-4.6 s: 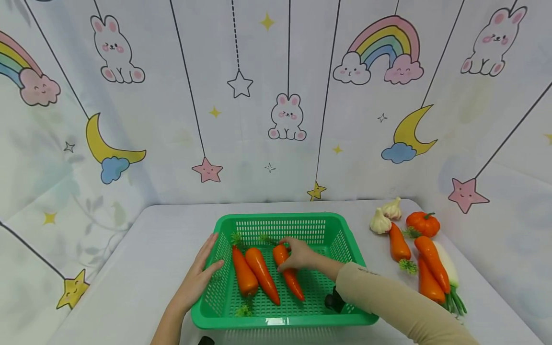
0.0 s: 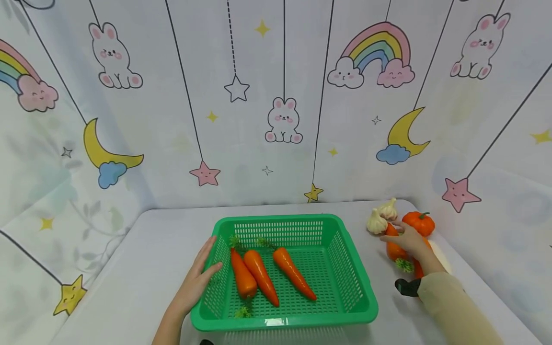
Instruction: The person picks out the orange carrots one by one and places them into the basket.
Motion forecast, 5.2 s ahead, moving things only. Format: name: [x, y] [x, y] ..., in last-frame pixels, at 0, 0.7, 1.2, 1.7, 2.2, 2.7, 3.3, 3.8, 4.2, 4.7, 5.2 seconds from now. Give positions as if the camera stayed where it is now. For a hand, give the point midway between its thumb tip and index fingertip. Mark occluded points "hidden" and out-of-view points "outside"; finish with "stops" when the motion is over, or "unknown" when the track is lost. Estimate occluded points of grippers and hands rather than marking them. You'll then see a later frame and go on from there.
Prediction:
orange carrot with green leaves: [394, 244] [391, 244] [391, 244] [394, 241] [383, 229] [360, 222] [321, 228] [299, 242] [284, 252] [279, 267] [276, 276]
right hand: [389, 231] [391, 238] [392, 239] [395, 237] [384, 228] [359, 221] [319, 227] [297, 242] [283, 255] [276, 268] [274, 271]

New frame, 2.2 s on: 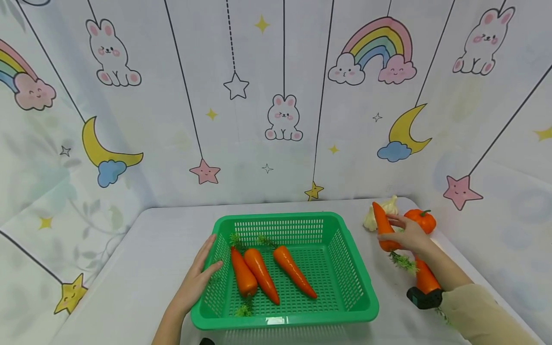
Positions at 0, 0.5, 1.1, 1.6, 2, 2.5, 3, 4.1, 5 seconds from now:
orange carrot with green leaves: [385, 228] [361, 222] [322, 228] [299, 241] [284, 251] [279, 266] [276, 274] [281, 275] [281, 275]
right hand: [385, 227] [360, 220] [320, 226] [297, 241] [284, 254] [277, 267] [274, 270] [294, 241] [374, 222]

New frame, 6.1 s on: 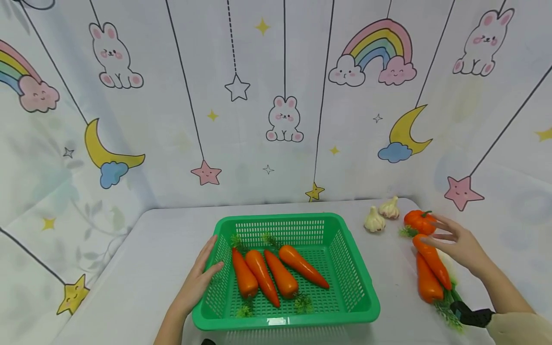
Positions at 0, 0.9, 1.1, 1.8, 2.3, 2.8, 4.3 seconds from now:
orange carrot with green leaves: [433, 260] [433, 260] [432, 259] [427, 255] [411, 240] [381, 233] [324, 253]
right hand: [432, 227] [428, 244] [426, 246] [425, 243] [408, 230] [378, 220] [318, 242]

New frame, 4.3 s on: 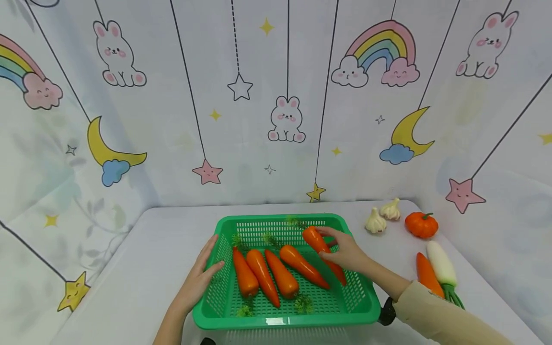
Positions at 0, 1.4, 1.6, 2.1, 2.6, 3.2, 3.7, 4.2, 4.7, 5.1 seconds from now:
orange carrot with green leaves: [325, 254] [324, 271] stops
right hand: [319, 242] [316, 248] [322, 246] [349, 241] [389, 244] [415, 252] [427, 263] [427, 273] [422, 274] [417, 272]

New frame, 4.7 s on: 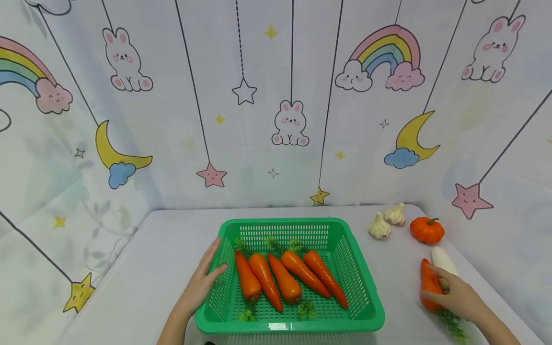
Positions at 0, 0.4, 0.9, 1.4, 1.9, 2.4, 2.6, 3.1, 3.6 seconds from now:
orange carrot with green leaves: [430, 286] [425, 284] [420, 277] [398, 262] [372, 253] [340, 258] [331, 263] [316, 270] hidden
right hand: [427, 280] [422, 278] [418, 272] [401, 258] [376, 251] [344, 259] [334, 263] [318, 273] unknown

